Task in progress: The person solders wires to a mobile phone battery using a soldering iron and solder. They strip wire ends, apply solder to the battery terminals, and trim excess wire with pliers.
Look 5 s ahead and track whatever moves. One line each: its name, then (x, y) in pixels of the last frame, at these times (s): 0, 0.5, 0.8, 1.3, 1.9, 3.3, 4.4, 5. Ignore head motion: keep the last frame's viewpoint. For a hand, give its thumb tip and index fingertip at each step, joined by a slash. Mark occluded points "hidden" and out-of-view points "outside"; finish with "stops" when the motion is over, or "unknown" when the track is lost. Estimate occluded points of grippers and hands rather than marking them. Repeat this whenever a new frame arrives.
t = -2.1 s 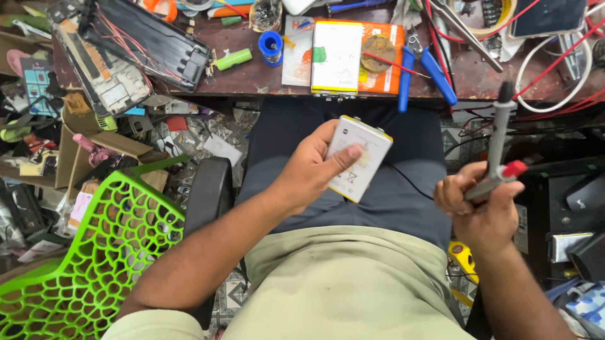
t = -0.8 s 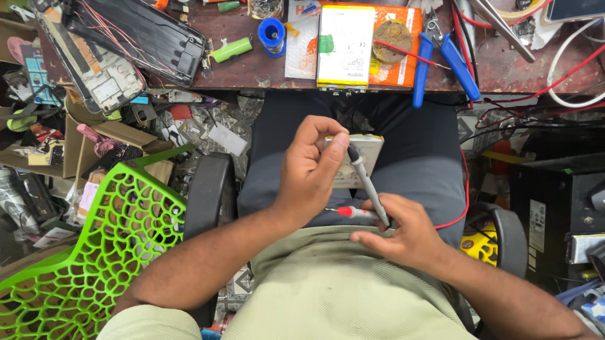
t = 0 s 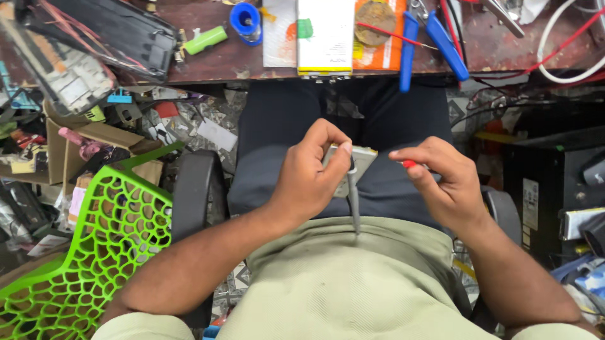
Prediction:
black-tipped multimeter probe: (354, 196) (348, 213) (346, 216) (344, 212) (343, 206) stops
red-tipped multimeter probe: (418, 168) (407, 184) (401, 181) (401, 175) (400, 167) stops
left hand: (348, 146)/(343, 149) (358, 168)/(354, 164) (363, 172)/(358, 166) (362, 167)/(357, 164) (360, 158)/(356, 156) stops
right hand: (406, 165)/(397, 153) (379, 180)/(377, 162) (378, 180)/(375, 166) (380, 174)/(377, 169) (380, 165)/(376, 162) stops

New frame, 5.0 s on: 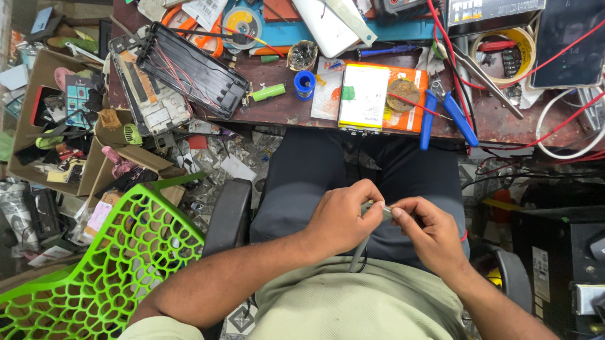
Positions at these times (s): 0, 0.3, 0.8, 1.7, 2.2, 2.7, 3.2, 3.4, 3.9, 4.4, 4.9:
red-tipped multimeter probe: (418, 217) (416, 218) (416, 217) (413, 217) (414, 218) (413, 218) (414, 218) (414, 219) (410, 218) (406, 218) (404, 219)
left hand: (380, 204)/(376, 202) (381, 204)/(377, 200) (380, 204)/(375, 201) (378, 204)/(374, 201) (379, 205)/(375, 202) (379, 207)/(374, 204) (379, 206)/(374, 203) (379, 206)/(373, 204) (376, 206)/(371, 201) (369, 203)/(367, 202) (367, 203)/(364, 204)
right hand: (397, 213)/(393, 211) (396, 212)/(393, 210) (395, 211)/(392, 209) (393, 211)/(390, 210) (395, 212)/(392, 211) (394, 213)/(391, 211) (395, 212)/(392, 210) (394, 212)/(391, 210) (391, 211)/(388, 210) (386, 210)/(383, 209) (384, 211)/(381, 208)

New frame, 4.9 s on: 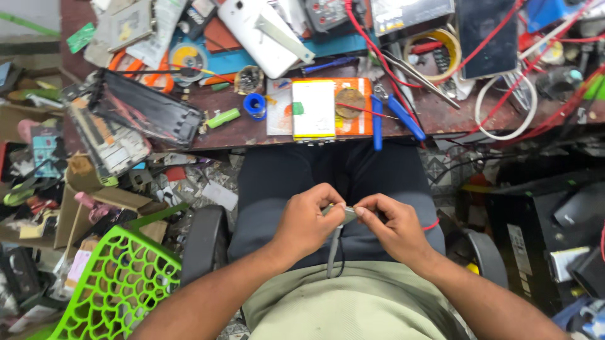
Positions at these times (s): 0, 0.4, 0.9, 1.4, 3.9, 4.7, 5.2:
white and silver phone battery: (342, 214) (335, 213) (331, 206) (317, 199) hidden (160, 51) (160, 51)
black-tipped multimeter probe: (334, 247) (334, 245) (342, 222) (389, 198) (319, 220) (357, 205) (347, 231)
red-tipped multimeter probe: (380, 216) (390, 210) (372, 238) (414, 215) (357, 230) (408, 224) (403, 219)
left hand: (340, 207)/(339, 208) (334, 201)/(332, 205) (322, 188)/(321, 189) (301, 160)/(306, 165) unknown
right hand: (360, 212)/(357, 209) (370, 200)/(367, 198) (341, 237)/(345, 221) (394, 209)/(392, 206) (337, 234)/(328, 215) (356, 223)/(356, 209) (353, 218)/(350, 198)

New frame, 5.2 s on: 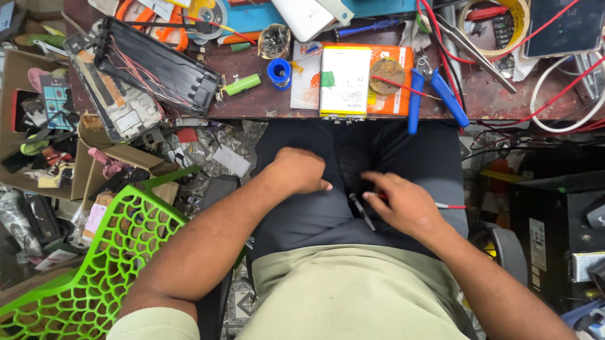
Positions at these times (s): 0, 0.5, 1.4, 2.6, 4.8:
red-tipped multimeter probe: (421, 203) (380, 177) (376, 179) stops
short red wire: (400, 86) (400, 86) (402, 80) (364, 159) (249, 93)
blue solder spool: (279, 73) (279, 73) (279, 73) (279, 73) (278, 110)
left hand: (328, 191)/(311, 175) (327, 181)/(310, 164) (333, 176)/(315, 163) (327, 116)/(324, 104) (278, 102)/(277, 90)
right hand: (369, 197)/(367, 177) (360, 174)/(351, 161) (414, 88)/(416, 87) (369, 157)/(384, 155) unknown

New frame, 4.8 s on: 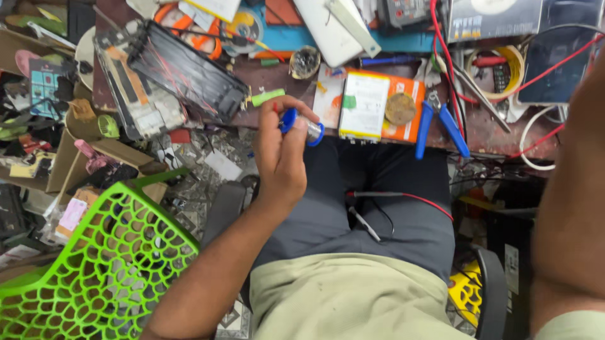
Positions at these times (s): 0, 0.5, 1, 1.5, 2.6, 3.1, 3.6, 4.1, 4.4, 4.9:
short red wire: (277, 109) (309, 150) (326, 147) (319, 153) (317, 153) (316, 152) (319, 151) (292, 140) (269, 131) (260, 124)
blue solder spool: (302, 127) (314, 168) (325, 164) (319, 168) (318, 167) (318, 166) (321, 164) (303, 157) (289, 151) (284, 140)
soldering iron: hidden (426, 201) (404, 196) (400, 198) (399, 201) (398, 201) (397, 201) (400, 206) (399, 201) (397, 199)
left hand: (304, 120)/(303, 109) (332, 160)/(322, 162) (342, 157)/(331, 158) (338, 164)/(327, 164) (336, 163)/(326, 164) (336, 162)/(326, 163) (340, 160)/(329, 160) (319, 153)/(308, 147) (302, 147)/(290, 135) (301, 132)/(279, 126)

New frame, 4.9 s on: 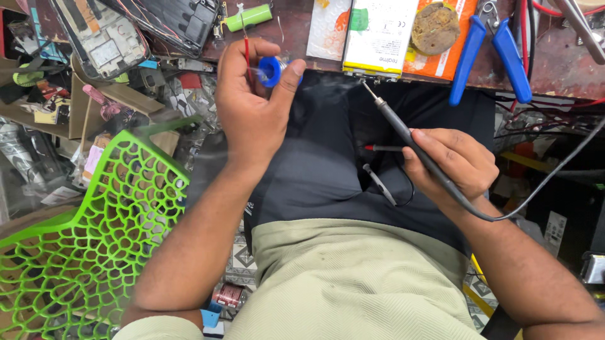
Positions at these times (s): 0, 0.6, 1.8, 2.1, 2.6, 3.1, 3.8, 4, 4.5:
short red wire: (247, 52) (233, 33) (318, 134) (334, 134) (370, 117) (369, 114) (373, 111) stops
blue solder spool: (276, 72) (258, 45) (270, 27) (270, 27) (270, 27) (270, 27) hidden hidden hidden
soldering iron: (421, 151) (433, 152) (470, 145) (469, 142) (469, 140) (449, 144) (442, 146) stops
left hand: (301, 62)/(273, 55) (285, 40)/(254, 38) (331, 126)/(320, 95) (357, 123)/(338, 137) (372, 128)/(374, 117) (374, 114)/(370, 103) (380, 110)/(373, 104) stops
right hand: (406, 144)/(417, 132) (423, 146)/(433, 136) (458, 139)/(470, 126) (460, 139)/(471, 126) (460, 135)/(469, 121) (439, 142)/(450, 129) (433, 147)/(445, 136) stops

